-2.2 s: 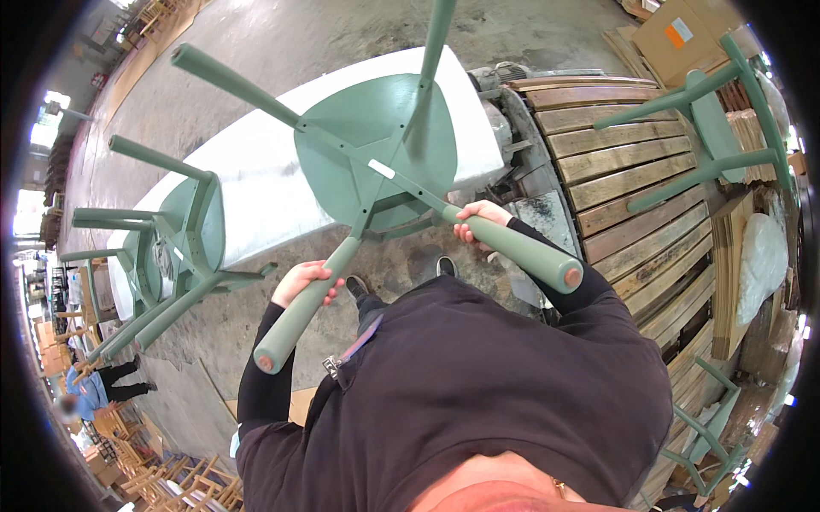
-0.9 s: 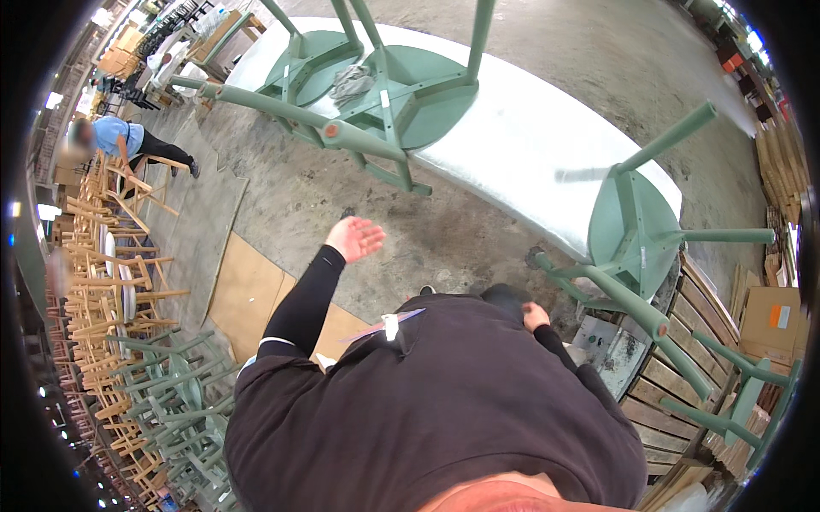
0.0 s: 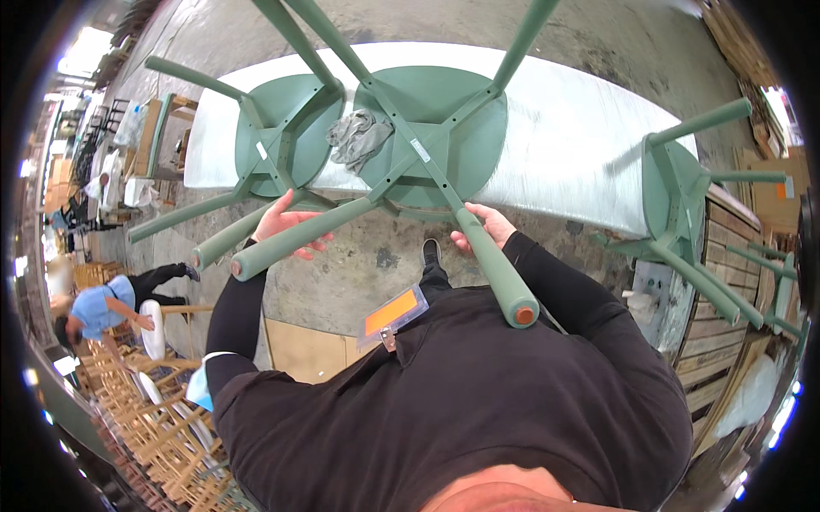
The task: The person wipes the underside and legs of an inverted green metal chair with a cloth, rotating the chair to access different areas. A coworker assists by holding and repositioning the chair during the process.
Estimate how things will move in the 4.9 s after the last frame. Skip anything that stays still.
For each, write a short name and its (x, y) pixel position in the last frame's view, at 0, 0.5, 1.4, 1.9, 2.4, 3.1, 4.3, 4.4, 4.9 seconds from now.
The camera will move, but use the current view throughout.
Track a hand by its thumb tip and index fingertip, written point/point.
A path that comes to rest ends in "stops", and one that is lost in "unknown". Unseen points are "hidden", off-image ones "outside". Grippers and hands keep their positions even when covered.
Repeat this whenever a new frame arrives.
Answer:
green chair: (427, 141) (467, 149) (590, 169) (563, 152) stops
green chair: (282, 138) (282, 138) (282, 138) (282, 138) (282, 138) (282, 138) (256, 144) (264, 139) (294, 140)
gray cloth: (357, 137) (357, 137) (357, 137) (357, 137) (439, 197) (273, 183) (207, 234) (223, 232) (279, 196)
left hand: (291, 191)/(331, 218) (374, 239)/(383, 238) (532, 235)/(529, 237) (487, 191)/(471, 165) (443, 197)/(446, 185) (195, 278)/(185, 265) (185, 241)/(153, 229) (185, 237)/(153, 226) (153, 247)/(171, 227)
right hand: (465, 203)/(455, 225) (517, 228)/(517, 232) (621, 238)/(615, 248) (610, 261)/(599, 264) (476, 268)/(494, 231) (269, 181)/(260, 169) (237, 271)/(208, 258) (249, 248)/(226, 236) (292, 203)/(291, 194)

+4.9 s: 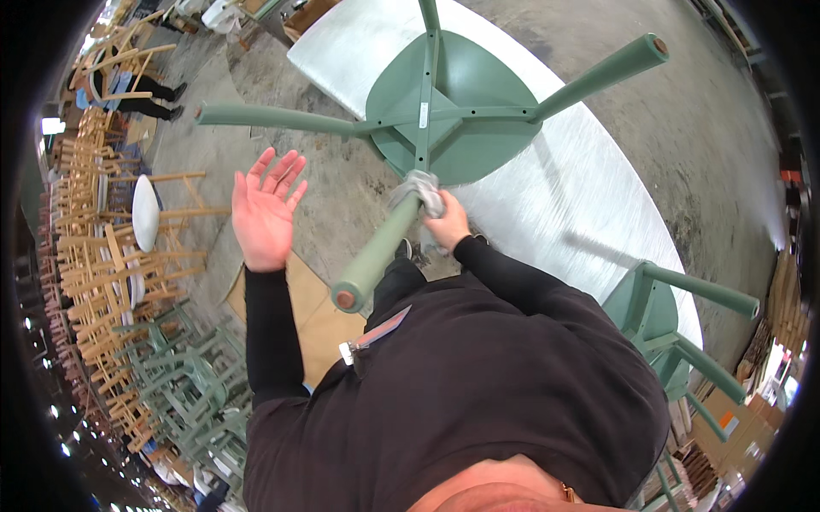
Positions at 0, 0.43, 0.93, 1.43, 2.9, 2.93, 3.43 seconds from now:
green chair: (438, 113) (451, 114) (448, 132) (544, 218) (555, 239) (551, 237) (561, 237)
gray cloth: (420, 198) (399, 235) (436, 278) (525, 360) (669, 256) (660, 249) (702, 266)
left hand: (235, 175)/(271, 148) (282, 82)/(297, 127) (289, 155)/(310, 183) (452, 262)/(453, 284) (442, 380)/(452, 358) (442, 382)/(451, 359) (452, 367)/(458, 344)
right hand: (424, 211)/(427, 197) (407, 190)/(401, 206) (465, 246)/(458, 246) (556, 333)/(544, 329) (673, 261)/(681, 243) (663, 250)/(667, 241) (708, 282)/(707, 260)

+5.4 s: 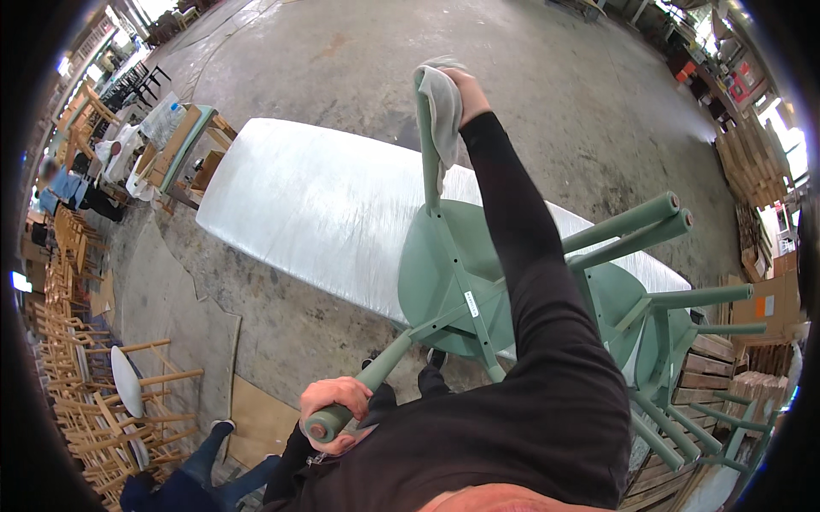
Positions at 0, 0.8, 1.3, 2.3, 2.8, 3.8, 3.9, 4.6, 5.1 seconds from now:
green chair: (464, 288) (439, 280) (444, 283) (454, 352) (434, 358) (477, 335) (475, 333) (462, 377) (472, 360)
gray cloth: (441, 105) (391, 123) (369, 104) (342, 331) (380, 348) (413, 344) (423, 332) (554, 428) (585, 475)
left hand: (356, 439)/(355, 416) (355, 443)/(352, 415) (354, 444)/(354, 419) (390, 397)/(383, 353) (332, 438)/(280, 357) (349, 416)/(327, 357) (348, 410)/(333, 355) (344, 382)/(354, 350) (327, 386)/(344, 361)
right hand: (439, 71)/(423, 73) (382, 131)/(413, 100) (375, 119)/(403, 84) (356, 348)/(353, 310) (384, 344)/(375, 329) (404, 347)/(409, 337) (408, 338)/(403, 330) (523, 408)/(542, 414) (563, 482)/(594, 486)

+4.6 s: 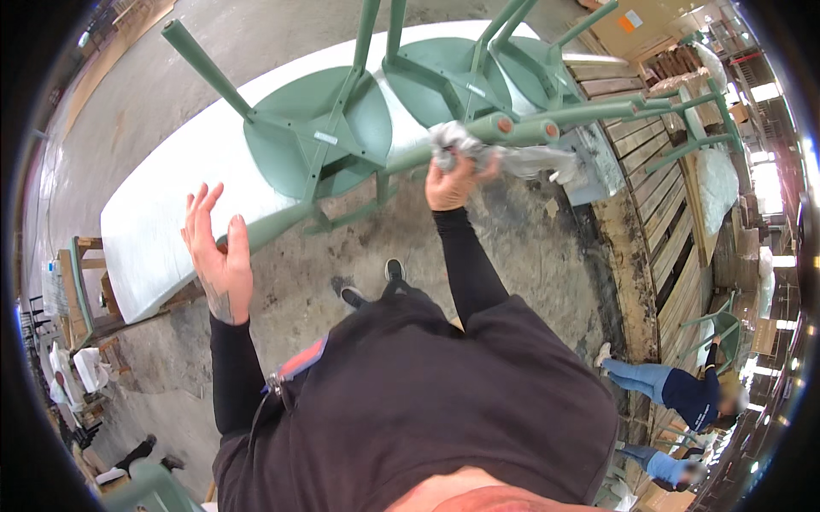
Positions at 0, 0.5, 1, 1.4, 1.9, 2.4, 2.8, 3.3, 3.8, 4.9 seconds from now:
green chair: (320, 134) (324, 124) (342, 123) (336, 131) (276, 124) (291, 106) (280, 103) (288, 99) (294, 97) (320, 104)
gray cloth: (480, 151) (527, 130) (509, 104) (531, 108) (333, 154) (326, 105) (310, 49) (317, 135) (320, 157) (349, 75)
left hand: (233, 219)/(220, 184) (228, 239)/(224, 203) (219, 240)/(210, 208) (222, 252)/(203, 210) (275, 251)/(261, 235) (279, 266)/(254, 242) (283, 254)/(257, 238) (274, 254)/(249, 241) (276, 257)/(249, 239) (276, 277)/(246, 255)
right hand: (437, 158)/(453, 144) (513, 152)/(550, 135) (515, 115)/(521, 96) (492, 101)/(537, 62) (333, 178)/(330, 152) (326, 106)/(332, 91) (311, 31)/(301, 39) (330, 146)/(315, 123) (333, 164)/(321, 144) (344, 83)/(347, 72)

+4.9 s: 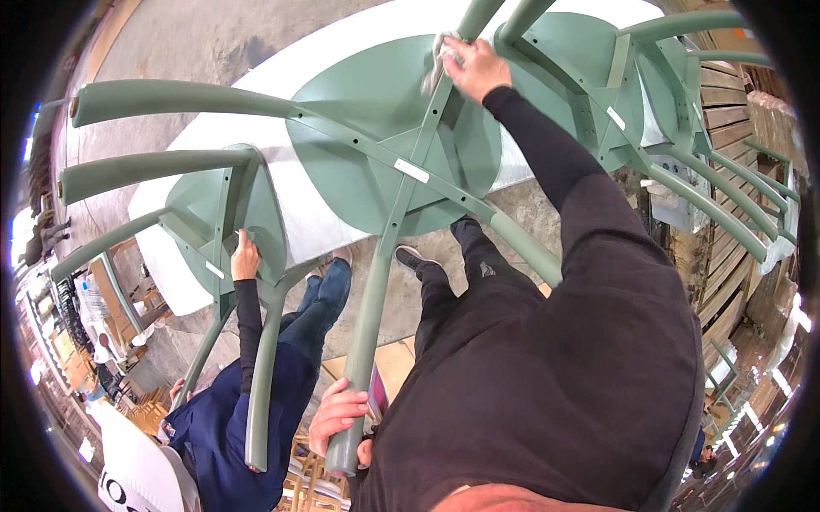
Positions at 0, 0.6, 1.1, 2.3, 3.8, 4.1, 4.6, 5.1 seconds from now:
green chair: (404, 147) (375, 160) (351, 200) (312, 234) (312, 250) (342, 204) (392, 160) (413, 144)
gray cloth: (439, 60) (399, 148) (376, 231) (343, 139) (439, 201) (373, 164) (458, 98) (456, 97)
left hand: (380, 445)/(345, 421) (384, 440)/(354, 422) (381, 437)/(349, 419) (375, 440)/(352, 423) (376, 434)/(349, 420) (375, 436)/(344, 420) (366, 436)/(336, 418) (365, 444)/(332, 421)
right hand: (433, 74)/(436, 54) (422, 155)/(417, 144) (404, 255)/(395, 245) (345, 133)/(338, 115) (438, 182)/(434, 164) (407, 173)/(382, 171) (465, 97)/(464, 74) (463, 82)/(469, 57)

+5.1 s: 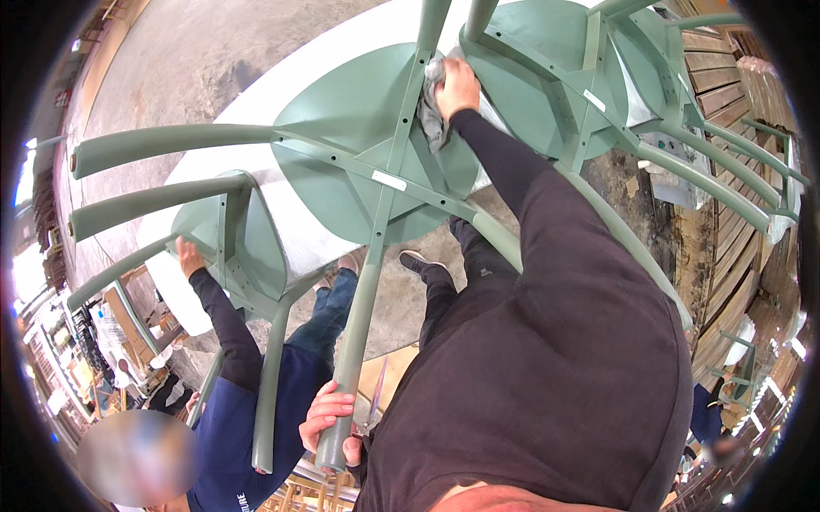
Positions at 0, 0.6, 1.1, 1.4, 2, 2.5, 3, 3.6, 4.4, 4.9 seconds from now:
green chair: (384, 156) (378, 158) (377, 158) (382, 156) (372, 161) (371, 164) (369, 170) (361, 183) (322, 300) (356, 307)
gray cloth: (433, 102) (431, 99) (437, 94) (434, 95) (438, 167) (464, 171) (440, 167) (434, 138) (423, 205) (406, 220)
left hand: (357, 440)/(328, 419) (359, 442)/(327, 420) (359, 439)/(328, 418) (356, 439)/(325, 417) (357, 439)/(328, 416) (360, 438)/(331, 415) (358, 439)/(329, 418) (359, 437)/(329, 416) (359, 414)/(342, 414) (353, 419)/(335, 410)
right hand: (438, 87)/(441, 62) (442, 108)/(443, 86) (442, 105)/(439, 86) (433, 103)/(440, 85) (445, 177)/(443, 158) (479, 171)/(470, 148) (446, 183)/(441, 161) (448, 168)/(439, 148) (423, 207)/(421, 193) (399, 245)/(395, 216)

